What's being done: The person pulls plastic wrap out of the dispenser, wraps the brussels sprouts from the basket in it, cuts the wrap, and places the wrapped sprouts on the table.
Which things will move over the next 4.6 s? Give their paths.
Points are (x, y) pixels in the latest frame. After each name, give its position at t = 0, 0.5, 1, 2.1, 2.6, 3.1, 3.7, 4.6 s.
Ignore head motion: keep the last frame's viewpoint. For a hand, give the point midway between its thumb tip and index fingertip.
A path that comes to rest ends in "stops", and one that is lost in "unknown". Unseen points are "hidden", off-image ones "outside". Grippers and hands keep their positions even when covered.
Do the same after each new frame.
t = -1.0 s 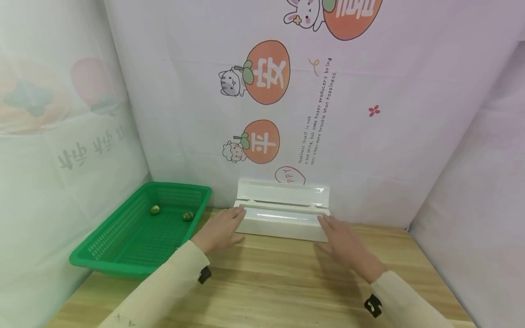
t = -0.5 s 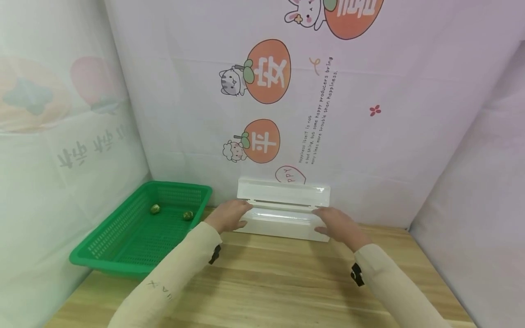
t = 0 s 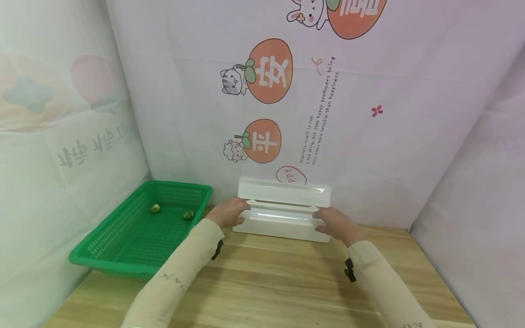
clear plastic wrap sheet: (282, 216) (282, 215) (282, 216) (280, 214) (281, 213) (281, 212) (280, 208) (281, 205)
left hand: (253, 217) (252, 219) (253, 216) (250, 209) (251, 208) (247, 209) (245, 206) (243, 201)
right hand: (319, 225) (319, 226) (319, 225) (318, 222) (319, 220) (322, 215) (323, 211) (328, 208)

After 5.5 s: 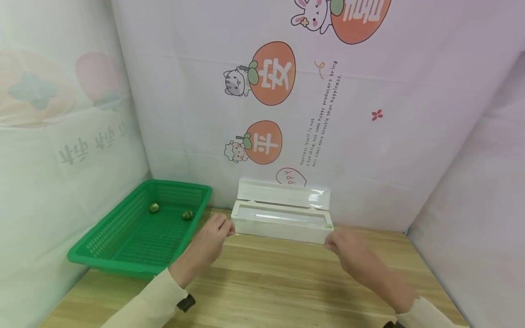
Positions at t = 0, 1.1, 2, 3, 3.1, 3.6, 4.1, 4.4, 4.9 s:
clear plastic wrap sheet: (281, 229) (277, 254) stops
left hand: (236, 232) (243, 269) (240, 264) (234, 232) (229, 224) (199, 203) (192, 204) (190, 206) (194, 211)
right hand: (330, 245) (315, 280) (328, 277) (324, 290) stops

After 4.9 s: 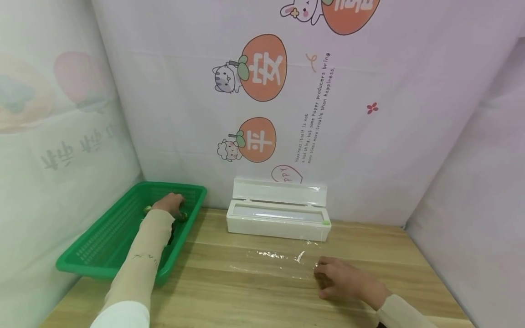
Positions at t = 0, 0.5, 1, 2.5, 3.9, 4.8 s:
brussels sprout: (182, 215) (181, 215) (180, 210) (244, 211) (275, 258) (274, 259)
left hand: (188, 213) (187, 217) (187, 214) (249, 216) (280, 262) (245, 269)

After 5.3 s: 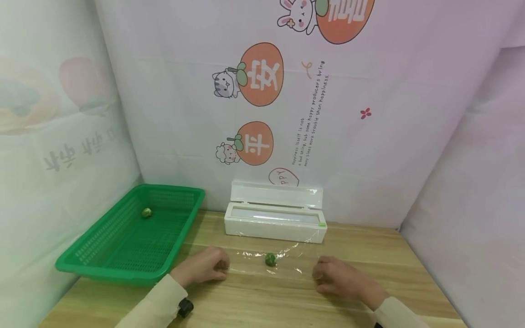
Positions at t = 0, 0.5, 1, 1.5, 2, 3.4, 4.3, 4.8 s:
clear plastic wrap sheet: (273, 258) (272, 258) (273, 255) (273, 253) (275, 246) stops
left hand: (232, 276) (233, 272) (232, 268) (233, 260) (236, 248) (238, 248) (245, 245) (271, 268)
right hand: (321, 286) (320, 282) (322, 278) (325, 268) (326, 256) (323, 258) (309, 251) (285, 265)

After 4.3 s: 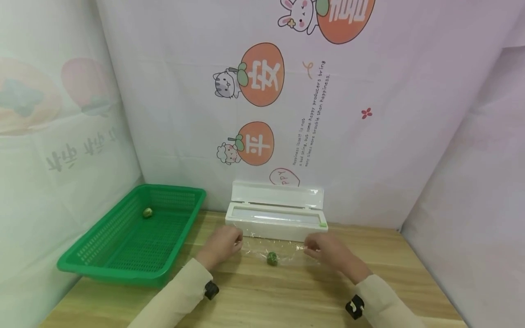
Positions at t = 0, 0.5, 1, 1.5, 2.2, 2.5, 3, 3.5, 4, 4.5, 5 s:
brussels sprout: (272, 258) (273, 258) (273, 258) (273, 251) (274, 246) (274, 244) (275, 243) stops
clear plastic wrap sheet: (275, 247) (274, 247) (276, 245) (275, 244) (276, 241) (277, 239) (277, 239) (279, 241) (285, 242) stops
left hand: (246, 245) (272, 268) (275, 263) (275, 255) (278, 251) (278, 250) (279, 242) stops
right hand: (310, 251) (286, 265) (281, 264) (281, 256) (282, 250) (281, 250) (278, 246) (288, 245) (310, 253) (318, 256) (322, 257)

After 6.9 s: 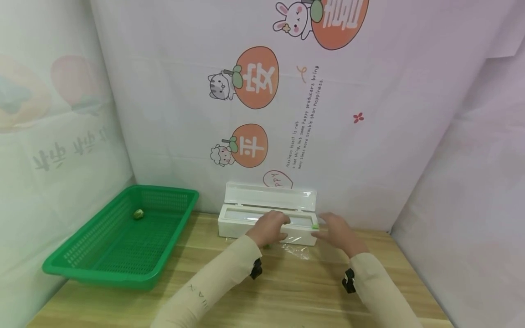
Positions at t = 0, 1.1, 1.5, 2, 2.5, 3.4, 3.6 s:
green slide cutter: (316, 226) (316, 226) (316, 226) (316, 227) (315, 227) (279, 222) (266, 221)
left hand: (293, 230) (318, 227) (322, 227) (322, 225) (321, 226) (286, 225) (270, 223)

